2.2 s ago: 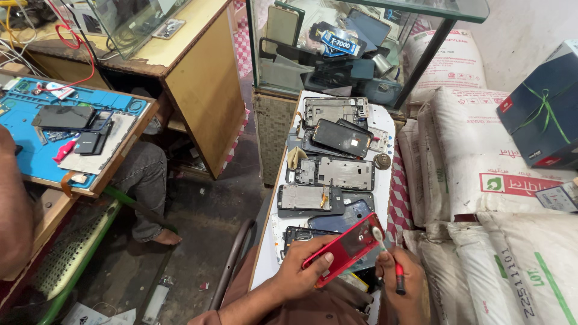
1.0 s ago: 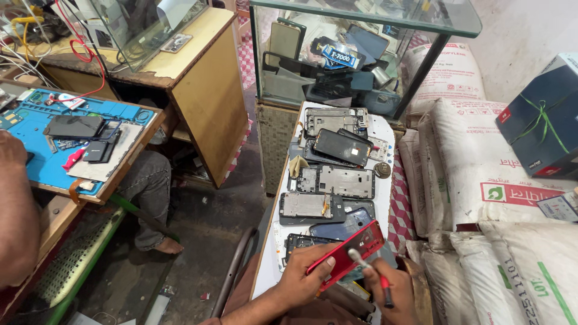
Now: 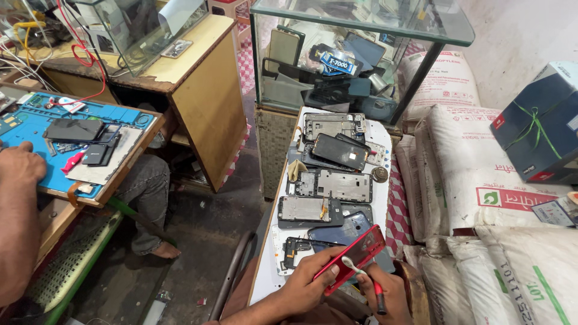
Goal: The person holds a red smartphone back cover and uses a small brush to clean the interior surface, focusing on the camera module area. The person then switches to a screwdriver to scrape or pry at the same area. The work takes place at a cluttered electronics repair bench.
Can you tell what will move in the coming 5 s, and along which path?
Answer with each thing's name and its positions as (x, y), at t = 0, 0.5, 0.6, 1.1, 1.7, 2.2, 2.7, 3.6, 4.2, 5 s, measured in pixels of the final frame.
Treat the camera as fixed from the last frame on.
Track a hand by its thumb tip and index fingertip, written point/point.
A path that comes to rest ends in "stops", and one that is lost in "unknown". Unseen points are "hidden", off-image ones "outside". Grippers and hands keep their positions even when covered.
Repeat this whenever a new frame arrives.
green and white toothbrush: (360, 273) (362, 268) (357, 274) (361, 268) (371, 264) (366, 270) (377, 261) (373, 263) (356, 278) (352, 277)
red and black screwdriver: (377, 289) (377, 286) (373, 289) (377, 286) (387, 281) (384, 286) (392, 280) (387, 281) (373, 292) (369, 291)
left hand: (337, 267)/(349, 252) (338, 267)/(348, 239) (337, 266)/(347, 238) (336, 267)/(346, 238) (337, 266)/(344, 237) (339, 271)/(348, 242) (335, 266)/(347, 243) (334, 266)/(345, 245) stops
right hand: (360, 274)/(362, 274) (362, 269)/(365, 278) (356, 273)/(361, 279) (363, 270)/(362, 282) (372, 267)/(371, 278) (368, 270)/(364, 277) (377, 264)/(372, 275) (369, 267)/(368, 277) (359, 278)/(355, 279) (355, 276)/(356, 287)

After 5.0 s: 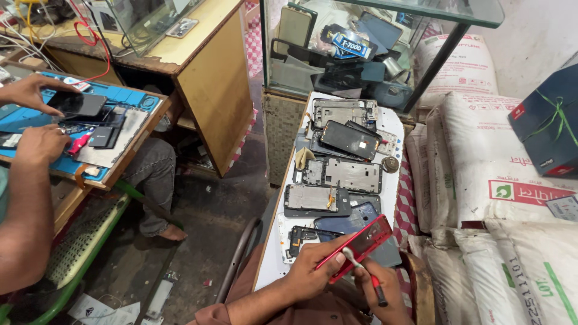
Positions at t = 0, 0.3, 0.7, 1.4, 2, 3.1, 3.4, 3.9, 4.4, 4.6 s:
red smartphone back cover: (355, 248) (361, 251) (356, 251) (360, 255) (363, 256) (365, 255) (360, 252) (347, 245) (363, 243) (358, 242)
green and white toothbrush: (359, 265) (388, 252) (391, 251) (410, 245) (398, 245) (405, 237) (404, 239) (357, 265) (389, 250) (363, 262)
red and black screwdriver: (375, 281) (398, 272) (399, 274) hidden hidden hidden hidden (372, 277) (403, 269) (380, 276)
left hand: (344, 258)/(354, 237) (347, 261)/(359, 237) (344, 265)/(355, 239) (341, 271)/(349, 252) (345, 272)/(354, 250) (346, 270)/(356, 248) (341, 267)/(350, 249) (335, 254)/(345, 235) (348, 248)/(357, 235) (344, 246)/(353, 234)
right hand: (362, 265)/(361, 276) (382, 257)/(373, 268) (384, 256)/(376, 267) (379, 230)/(375, 243) (363, 230)/(360, 242) (355, 235)/(353, 244) (373, 226)/(369, 234) (361, 269)/(357, 274) (388, 253)/(381, 261) (371, 275)/(365, 274)

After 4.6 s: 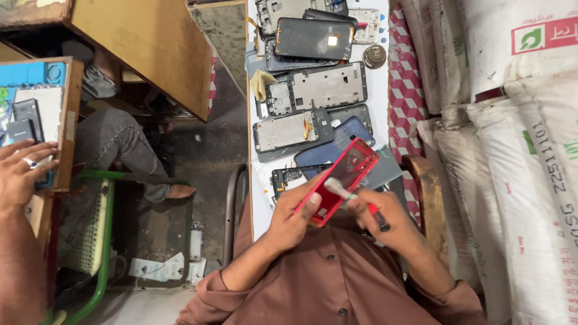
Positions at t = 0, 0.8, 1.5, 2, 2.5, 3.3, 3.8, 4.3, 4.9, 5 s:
red smartphone back cover: (337, 182) (329, 179) (327, 177) (339, 182) (338, 194) (320, 196) (325, 202) (328, 204) stops
green and white toothbrush: (350, 197) (365, 185) (386, 188) (342, 185) (333, 189) (319, 195) (303, 186) stops
red and black screwdriver: (372, 209) (385, 204) (401, 211) (368, 213) (373, 212) (373, 215) (388, 224) (381, 226) (385, 227) (387, 225)
left hand: (318, 196)/(331, 172) (303, 194)/(314, 172) (306, 190)/(312, 169) (319, 197)/(322, 177) (327, 201)/(335, 193) (317, 191)/(328, 178) (321, 196)/(330, 187) (326, 202)/(330, 191) stops
right hand: (361, 211)/(355, 209) (366, 197)/(364, 207) (382, 196)/(372, 187) (348, 206)/(344, 184) (352, 203)/(347, 192) (350, 207)/(347, 186) (376, 217)/(378, 202) (359, 214)/(362, 205) stops

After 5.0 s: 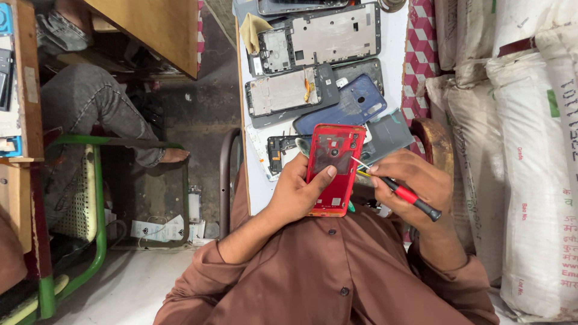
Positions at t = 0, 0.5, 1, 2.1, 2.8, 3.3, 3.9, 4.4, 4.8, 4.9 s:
right hand: (373, 179)/(377, 171) (376, 180)/(379, 171) (370, 185)/(373, 177) (372, 183)/(376, 173) (369, 186)/(372, 178) (370, 184)/(373, 176) (371, 180)/(372, 170) (366, 183)/(367, 174) stops

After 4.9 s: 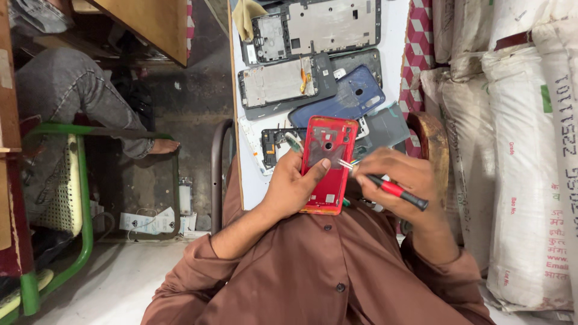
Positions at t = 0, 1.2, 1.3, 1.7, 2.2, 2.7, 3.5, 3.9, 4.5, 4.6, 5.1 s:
right hand: (363, 174)/(363, 166) (362, 179)/(360, 169) (364, 173)/(364, 165) (358, 176)/(359, 166) (359, 172)/(361, 161) (352, 172)/(354, 163) (353, 170)/(357, 162) (354, 173)/(355, 163) (352, 172)/(353, 163) (357, 164)/(359, 158) (356, 172)/(356, 163)

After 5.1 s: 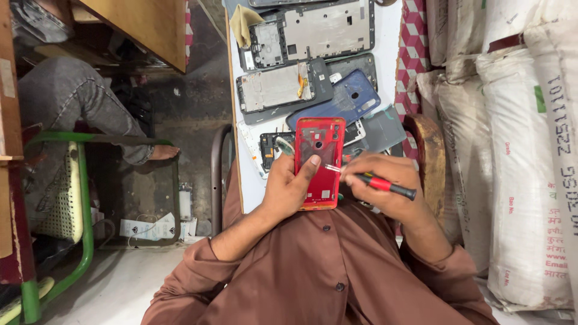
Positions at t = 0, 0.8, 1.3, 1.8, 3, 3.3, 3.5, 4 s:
red and black screwdriver: (374, 182) (382, 176) (385, 172) (387, 171) (388, 167) (383, 176) (386, 170) (388, 172)

